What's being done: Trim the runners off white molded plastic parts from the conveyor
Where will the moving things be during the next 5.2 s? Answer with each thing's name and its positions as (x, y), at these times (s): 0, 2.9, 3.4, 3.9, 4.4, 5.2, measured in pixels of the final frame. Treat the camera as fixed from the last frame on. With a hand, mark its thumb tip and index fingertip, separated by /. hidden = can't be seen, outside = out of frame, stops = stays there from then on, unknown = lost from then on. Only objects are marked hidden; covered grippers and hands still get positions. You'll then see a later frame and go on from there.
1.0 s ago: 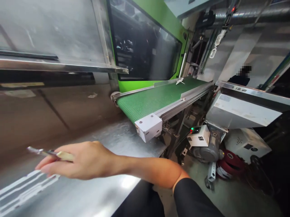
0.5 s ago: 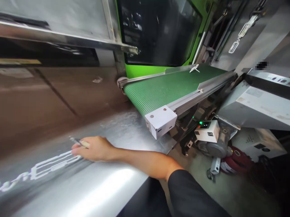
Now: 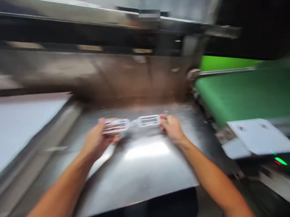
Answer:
side cutters with cream handles: hidden (161, 123) (158, 118) (159, 117) (163, 118) (162, 118)
white molded plastic part with runner: (134, 123) (136, 127) (133, 128) (131, 127) (129, 126) (125, 125)
left hand: (107, 115)/(116, 125) (114, 124)/(118, 126) (115, 127)/(117, 128) (114, 123)/(115, 125) (99, 115)/(113, 124) (96, 122)/(106, 119)

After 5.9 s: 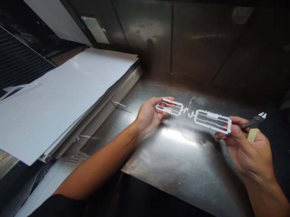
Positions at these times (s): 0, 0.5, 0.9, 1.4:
side cutters with cream handles: (252, 124) (248, 124) (246, 123) (253, 128)
left hand: (163, 98)/(173, 99) (165, 97)/(177, 100) (159, 85)/(175, 97) (149, 80)/(170, 98)
right hand: (230, 124)/(230, 119) (234, 122)/(228, 121) (228, 124)/(224, 120) (223, 127)/(227, 121)

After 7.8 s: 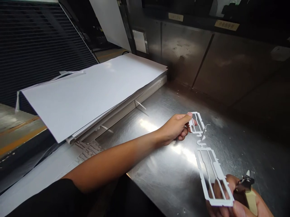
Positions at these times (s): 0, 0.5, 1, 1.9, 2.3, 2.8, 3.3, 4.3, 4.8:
side cutters with cream handles: hidden (268, 164) (261, 174) (224, 161) (224, 163) (225, 163) (196, 168) (242, 165) (222, 163)
white molded plastic part with runner: (203, 142) (209, 130) (226, 136) (234, 151) (235, 154) (234, 155) (219, 157) (210, 146) (211, 143)
white rectangular plastic frame: hidden hidden hidden (204, 146) (205, 148) (205, 148) (184, 183) stops
left hand: (197, 109)/(196, 124) (180, 102)/(197, 114) (213, 134)/(205, 130) (215, 148)/(212, 142) (215, 150)/(213, 144) (221, 155)/(213, 145) (217, 156)/(210, 153) (229, 164)/(219, 163) (230, 159)/(213, 157)

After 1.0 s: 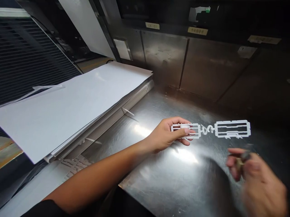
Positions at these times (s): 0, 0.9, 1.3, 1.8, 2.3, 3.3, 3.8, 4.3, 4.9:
side cutters with cream handles: (243, 160) (211, 154) (211, 155) (211, 155) (186, 166) (225, 155) (209, 156) (211, 157) (212, 155)
white molded plastic part with runner: (208, 130) (216, 143) (217, 146) (215, 146) (205, 151) (194, 142) (195, 138) (197, 142) (197, 142)
white rectangular plastic frame: hidden (191, 142) (192, 144) (192, 144) (175, 182) stops
left hand: (196, 130)/(191, 127) (199, 142)/(197, 138) (200, 144)/(198, 139) (204, 148)/(199, 140) (202, 150)/(197, 149) (210, 155)/(203, 157) (210, 151)/(198, 152) (212, 155)/(202, 157) (213, 155)/(204, 158)
right hand: (234, 159)/(222, 152) (212, 160)/(202, 153) (212, 158)/(204, 163) (211, 158)/(207, 166) (183, 174)/(189, 172) (221, 157)/(216, 157) (209, 159)/(204, 146) (212, 158)/(210, 141) (209, 160)/(222, 138)

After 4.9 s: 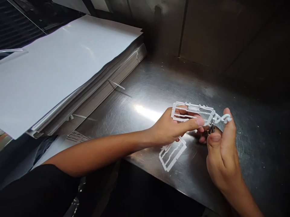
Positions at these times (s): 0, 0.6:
right hand: (209, 133)/(227, 110) (206, 132)/(220, 116)

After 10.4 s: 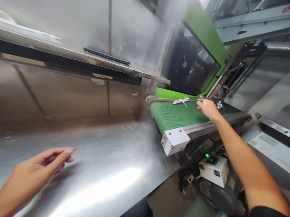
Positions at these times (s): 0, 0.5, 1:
side cutters with cream handles: (201, 99) (181, 92) hidden
white molded plastic part with runner: (188, 100) (178, 98) (67, 143)
right hand: (198, 101)/(200, 103) (176, 97)/(178, 97) unknown

